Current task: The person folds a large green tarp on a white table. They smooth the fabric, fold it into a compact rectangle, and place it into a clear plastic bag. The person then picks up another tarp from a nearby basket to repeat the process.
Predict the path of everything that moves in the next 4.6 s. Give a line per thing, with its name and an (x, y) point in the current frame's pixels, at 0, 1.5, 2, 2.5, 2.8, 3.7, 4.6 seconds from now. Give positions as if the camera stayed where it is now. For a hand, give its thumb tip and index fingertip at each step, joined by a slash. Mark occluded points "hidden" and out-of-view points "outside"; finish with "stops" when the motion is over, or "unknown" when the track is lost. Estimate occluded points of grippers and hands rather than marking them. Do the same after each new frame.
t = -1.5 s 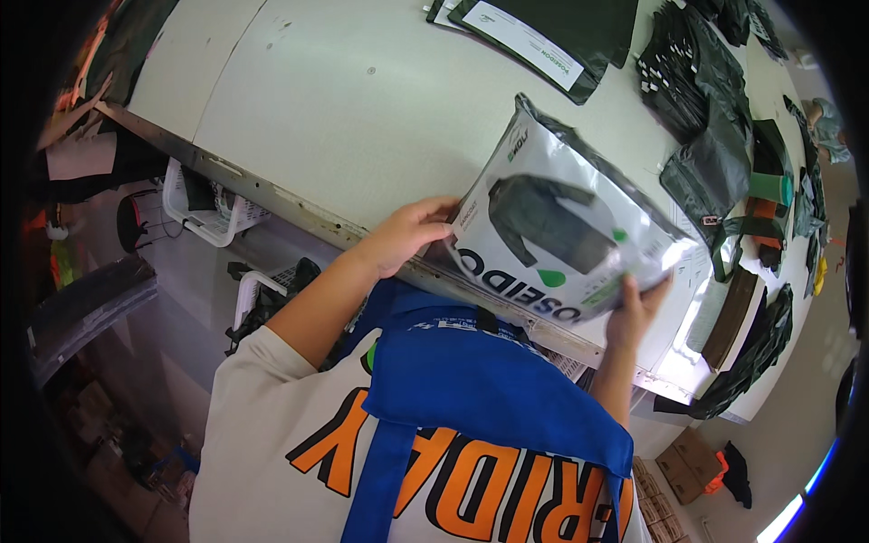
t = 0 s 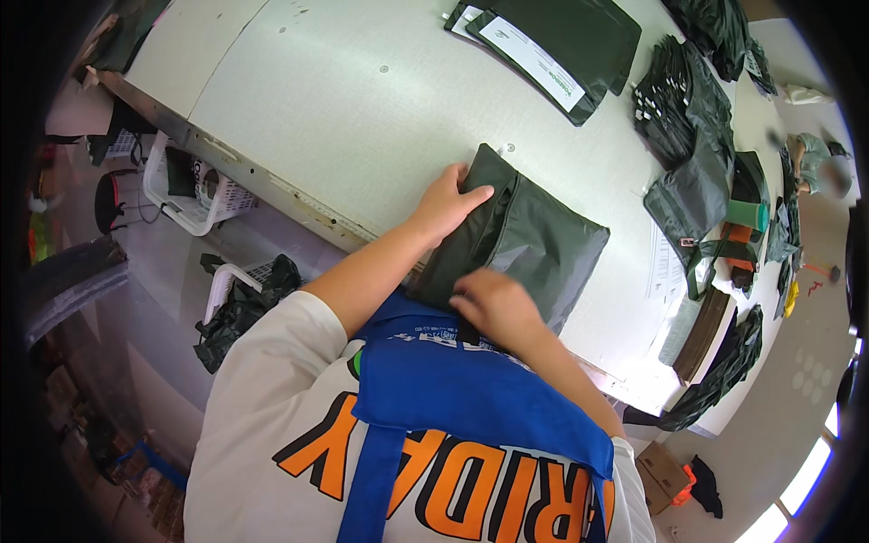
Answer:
dark green pouch with printed Poseidon front: (519, 244) (572, 304) (538, 269) (560, 299) (548, 288) (477, 261) (478, 261)
left hand: (485, 189)/(482, 173) (581, 332)/(581, 235) (553, 291)/(554, 221) (569, 332)/(584, 257) (583, 275)/(596, 223) (482, 247)/(503, 202) (492, 267)/(492, 181)
right hand: (462, 301)/(463, 289) (590, 309)/(612, 282) (565, 260)/(586, 207) (575, 316)/(614, 245) (576, 305)/(604, 239) (515, 249)/(536, 202) (499, 221)/(521, 182)

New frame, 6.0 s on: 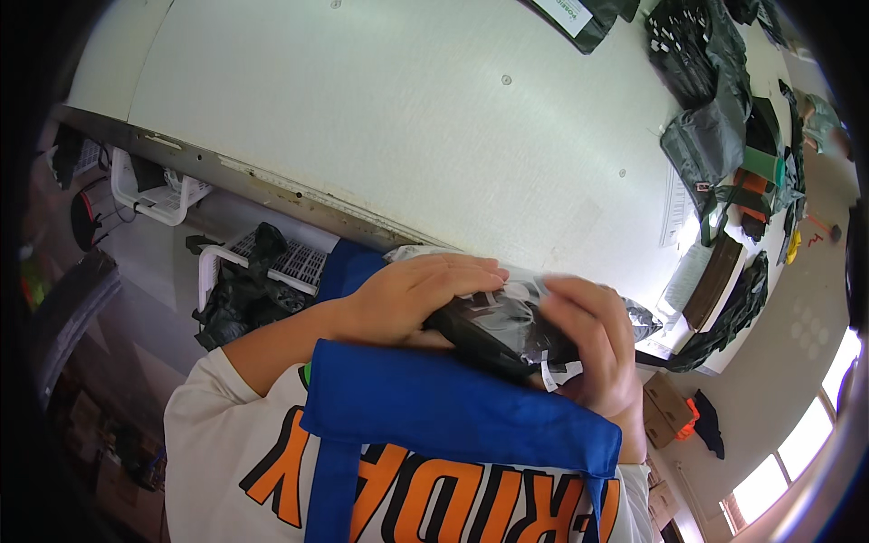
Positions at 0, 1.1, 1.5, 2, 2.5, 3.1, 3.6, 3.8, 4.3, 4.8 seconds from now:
dark green pouch with printed Poseidon front: (509, 315) (521, 327) (528, 298) (510, 201) (622, 219) (626, 357) (621, 354) (555, 244) (521, 197) (523, 199)
left hand: (466, 342)/(501, 285) (485, 337)/(504, 298) (495, 325)/(514, 235) (458, 149)/(452, 145) (632, 352)/(660, 330) (629, 346)/(642, 295) (637, 345)/(646, 299) (603, 238)/(595, 159) (495, 142)/(491, 132) (501, 151)/(496, 145)
right hand: (526, 362)/(544, 304) (534, 364)/(530, 357) (597, 321)/(612, 316) (496, 205)/(478, 180) (586, 291)/(595, 255) (623, 372)/(635, 351) (624, 370)/(640, 341) (605, 289)/(618, 236) (502, 185)/(547, 139) (537, 133)/(535, 131)

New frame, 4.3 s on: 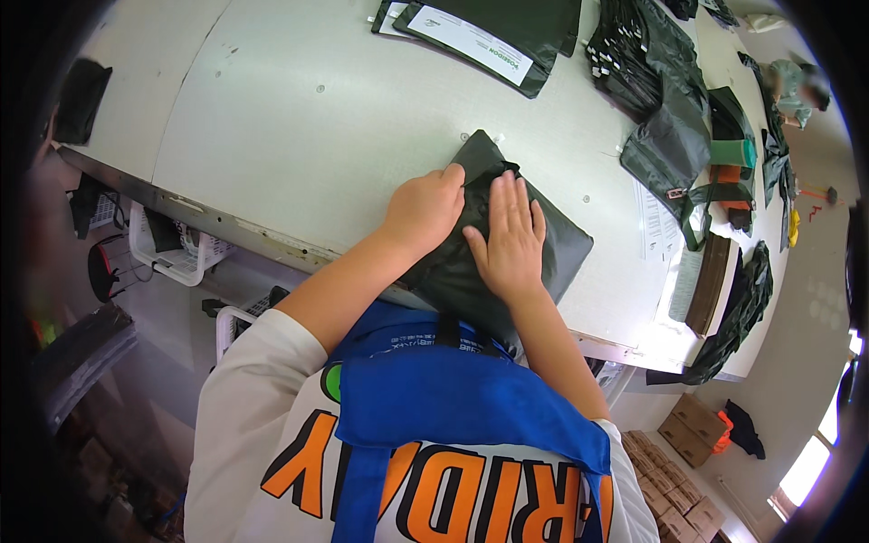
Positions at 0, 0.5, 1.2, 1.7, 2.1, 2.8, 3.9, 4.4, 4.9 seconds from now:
dark green pouch with printed Poseidon front: (496, 238) (499, 240) (505, 240) (498, 243) (505, 243) (511, 236) (596, 440) (601, 421) hidden
left hand: (459, 192)/(454, 184) (468, 200)/(463, 194) (497, 212)/(489, 208) (488, 204)/(479, 197) (480, 202)/(476, 195) (466, 288)/(463, 235) (563, 468)/(592, 441) (566, 407)/(572, 384) (376, 382)/(366, 371)
right hand: (471, 228)/(501, 181) (494, 178)/(494, 177) (479, 227)/(488, 198) (497, 223)/(525, 165) (440, 296)/(441, 284) (484, 214)/(492, 214) (588, 482)/(594, 475) (593, 449)/(592, 456) (491, 373)/(491, 354)

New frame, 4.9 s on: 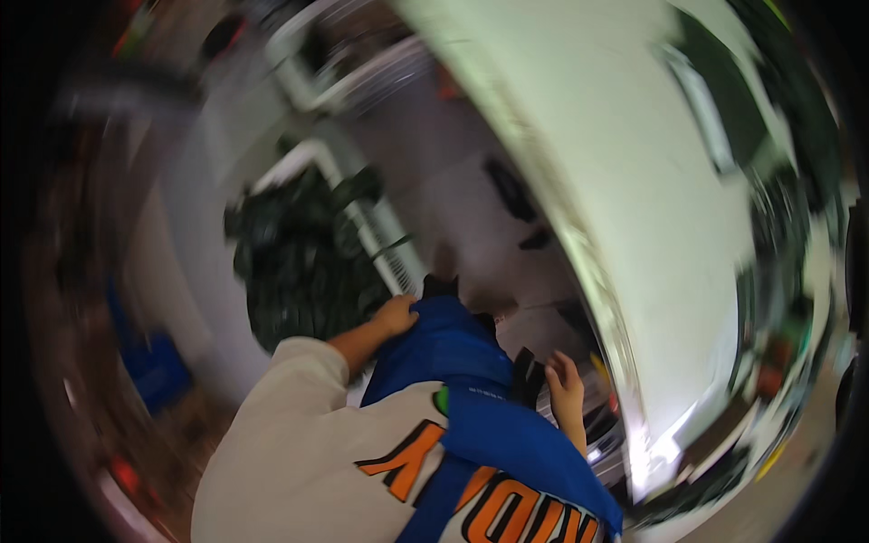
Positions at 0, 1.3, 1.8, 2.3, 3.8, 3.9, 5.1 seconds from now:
large dark green tarp-like raincoat: (310, 258) (279, 282) (289, 289) (502, 179) (722, 110) (718, 110) (693, 140)
left hand: (417, 317)/(412, 302) (316, 356)/(320, 337) (301, 371)/(289, 367) (277, 196)/(296, 162) (670, 101)/(672, 99) (663, 107)/(666, 107) (619, 97)/(631, 71)
right hand: (549, 370)/(556, 354) (317, 325)/(338, 326) (344, 288)/(340, 281) (744, 320)/(735, 296) (759, 173)/(766, 159) (731, 173)/(729, 155) (726, 161)/(741, 155)

